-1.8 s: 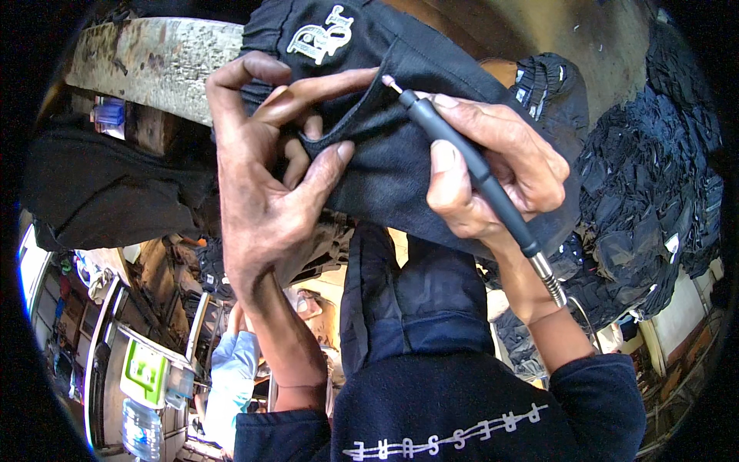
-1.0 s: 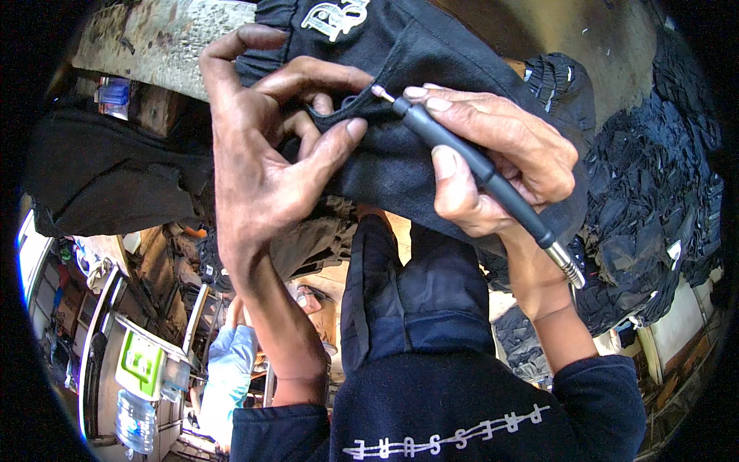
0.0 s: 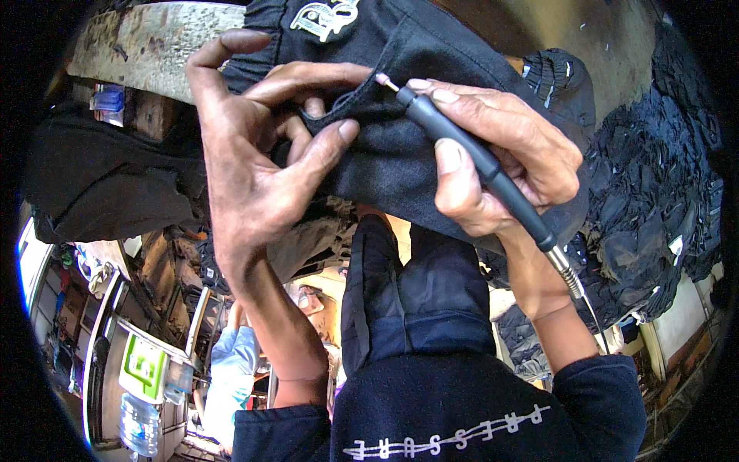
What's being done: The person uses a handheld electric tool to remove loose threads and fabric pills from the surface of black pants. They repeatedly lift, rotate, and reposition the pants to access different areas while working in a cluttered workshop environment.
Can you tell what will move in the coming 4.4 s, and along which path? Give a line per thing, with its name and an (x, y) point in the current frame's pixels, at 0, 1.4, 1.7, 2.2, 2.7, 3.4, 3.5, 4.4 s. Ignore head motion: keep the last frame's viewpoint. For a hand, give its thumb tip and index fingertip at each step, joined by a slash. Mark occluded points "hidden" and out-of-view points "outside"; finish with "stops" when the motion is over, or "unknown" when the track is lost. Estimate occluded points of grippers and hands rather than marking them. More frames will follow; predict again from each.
black pen-shaped rotary tool: (485, 166) (515, 133) (583, 197) (496, 89) (499, 169) (500, 162) (500, 160) (513, 172)
black pants with white logo: (404, 125) (412, 113) (434, 116) (387, 113) (391, 123) (410, 128) stops
left hand: (356, 121)/(270, 38) (346, 121)/(272, 37) (356, 111)/(217, 72) (265, 65)/(170, 31) (391, 48)/outside (374, 44)/outside (372, 44)/outside (349, 42)/outside
right hand: (454, 132)/(445, 93) (504, 94)/(498, 43) (565, 149)/(571, 136) (429, 47)/(480, 21) (463, 135)/(461, 100) (464, 127)/(458, 89) (467, 130)/(461, 91) (478, 142)/(478, 114)

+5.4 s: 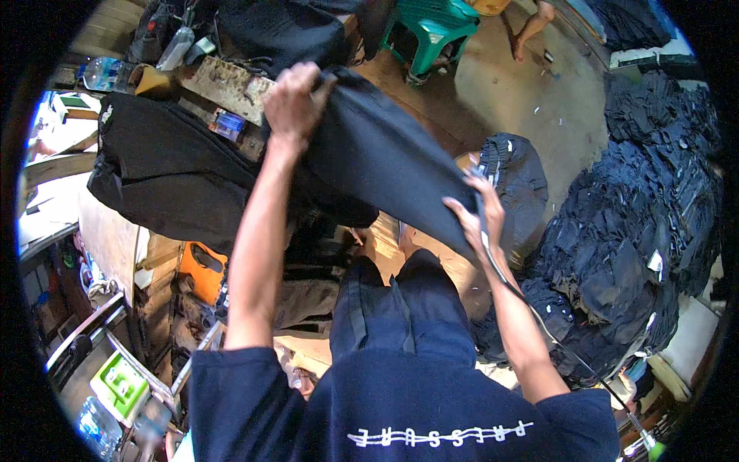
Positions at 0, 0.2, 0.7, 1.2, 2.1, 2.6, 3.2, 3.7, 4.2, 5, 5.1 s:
black pen-shaped rotary tool: (482, 211) (463, 175) (464, 174) (469, 182) (466, 244) (459, 248) (463, 244) (467, 240) (470, 236) (481, 227) (475, 228)
black pants with white logo: (375, 150) (373, 158) (381, 170) (386, 178) (393, 194) (397, 202) (399, 204) (400, 203) (399, 200) (393, 196) (391, 194)
left hand: (335, 81)/(314, 77) (338, 75)/(305, 46) (352, 112)/(324, 83) (378, 142)/(346, 101) (417, 226)/(402, 222) (416, 225)/(402, 220) (417, 226)/(401, 217) (417, 227)/(398, 216) (416, 227)/(399, 218) (405, 227)/(396, 222) (405, 225)/(398, 221)
right hand: (444, 197)/(465, 178) (436, 172)/(453, 151) (438, 174)/(453, 153) (439, 185)/(456, 162) (450, 235)/(447, 222) (443, 240)/(441, 230) (448, 233)/(447, 223) (451, 229)/(452, 216) (454, 226)/(454, 213) (463, 218)/(465, 201) (460, 221)/(462, 203)

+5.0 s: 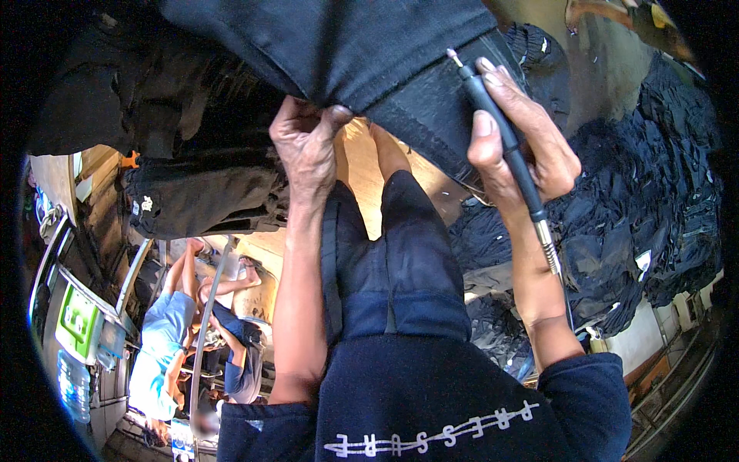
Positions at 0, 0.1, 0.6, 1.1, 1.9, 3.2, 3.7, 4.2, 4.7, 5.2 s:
black pen-shaped rotary tool: (509, 143) (495, 142) (462, 162) (477, 154) (503, 139) (485, 151) (466, 164) (467, 162) (486, 153) (487, 151)
left hand: (344, 102)/(329, 92) (344, 100)/(335, 90) (344, 98)/(335, 84) (344, 102)/(331, 80) (338, 109)/(325, 91) (344, 103)/(336, 89) (341, 99)/(337, 83) stops
right hand: (471, 108)/(487, 71) (461, 112)/(477, 76) (437, 137)/(434, 108) (452, 125)/(453, 95) (476, 107)/(487, 78) (458, 121)/(464, 88) (435, 141)/(431, 111) (439, 136)/(434, 107) (460, 130)/(466, 93) (462, 123)/(467, 92)

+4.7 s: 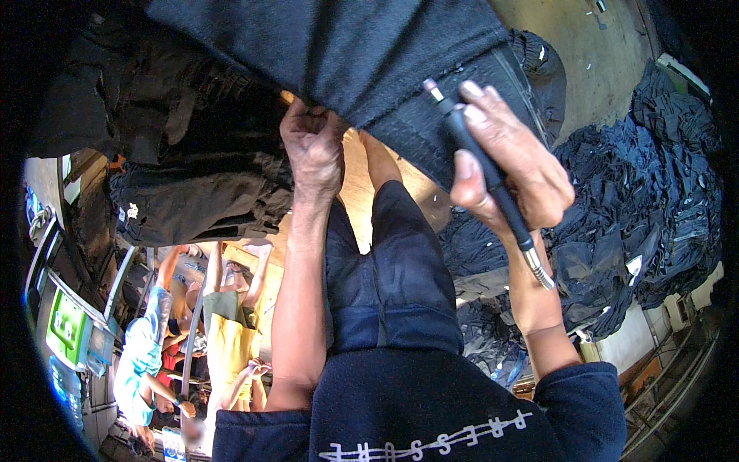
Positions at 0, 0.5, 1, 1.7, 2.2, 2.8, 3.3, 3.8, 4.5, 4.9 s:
black pen-shaped rotary tool: (488, 173) (490, 170) (577, 159) (560, 171) (557, 195) (680, 217) (551, 175) (387, 56) (477, 91) (457, 81)
black pants with white logo: (329, 51) (331, 46) outside outside (337, 14) (572, 148) (444, 68) (348, 4) (319, 7) outside
left hand: (342, 110)/(334, 91) (340, 107)/(332, 86) (238, 123)/(243, 90) unknown
right hand: (461, 147)/(469, 106) (464, 139)/(471, 105) (564, 78)/(556, 58) (532, 129)/(557, 121) (530, 154)/(548, 152) (690, 177)/(695, 185) (499, 166)/(534, 134) (305, 62)/(326, 1) (454, 34)/(465, 9) (433, 29)/(447, 6)

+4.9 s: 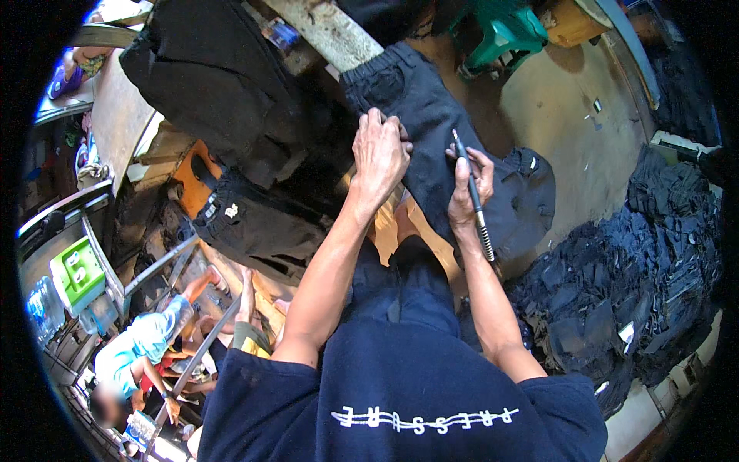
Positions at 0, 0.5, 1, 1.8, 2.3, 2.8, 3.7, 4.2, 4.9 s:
black pen-shaped rotary tool: (469, 179) (472, 175) (428, 144) (417, 146) (418, 143) (420, 140) (425, 137) (429, 134) (430, 129)
black pants with white logo: (430, 136) (423, 135) (419, 115) (420, 117) (417, 116) (419, 115) (413, 121) (410, 124) (407, 124)
left hand: (408, 146)/(396, 124) (408, 118)/(390, 97) (387, 131)/(367, 96) (383, 125)/(364, 94) (385, 128)/(360, 92) (387, 127)/(360, 91) (388, 128)/(364, 91) (387, 127)/(365, 92) (382, 134)/(369, 94)
right hand: (463, 159)/(469, 150) (465, 157)/(469, 147) (415, 134)/(416, 115) (405, 137)/(402, 121) (406, 134)/(404, 120) (408, 132)/(407, 117) (413, 128)/(413, 112) (418, 124)/(418, 107) (418, 120)/(421, 102)

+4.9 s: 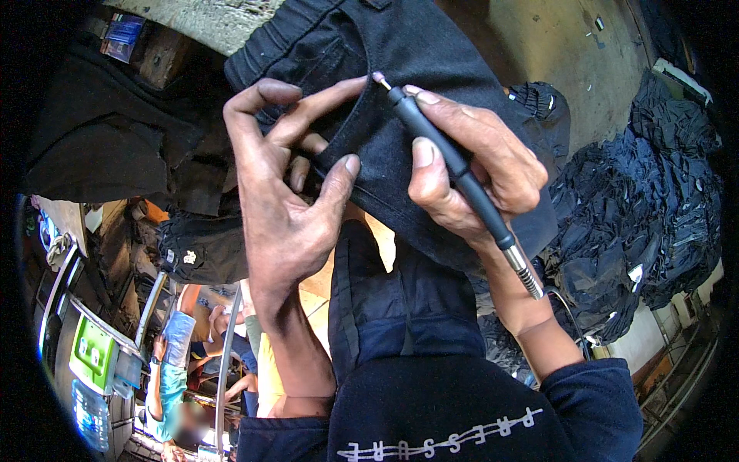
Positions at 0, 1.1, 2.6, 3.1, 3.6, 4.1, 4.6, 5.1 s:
black pen-shaped rotary tool: (456, 165) (457, 180) (556, 239) (500, 247) (504, 233) (485, 190) (542, 172) (561, 167)
black pants with white logo: (393, 121) (388, 142) (468, 168) (449, 174) (421, 135) (409, 105) (417, 116) (399, 143)
left hand: (347, 166)/(295, 93) (363, 161)/(285, 95) (390, 118)/(244, 1) (395, 102)/(386, 65) (381, 86)/(283, 8) (335, 29)/outside (416, 37)/outside (435, 211)/(400, 177)
right hand: (423, 138)/(426, 96) (426, 153)/(417, 113) (553, 214)/(544, 191) (464, 234)/(503, 224) (459, 221)/(492, 200) (437, 194)/(471, 158) (500, 145)/(531, 122) (517, 141)/(542, 107)

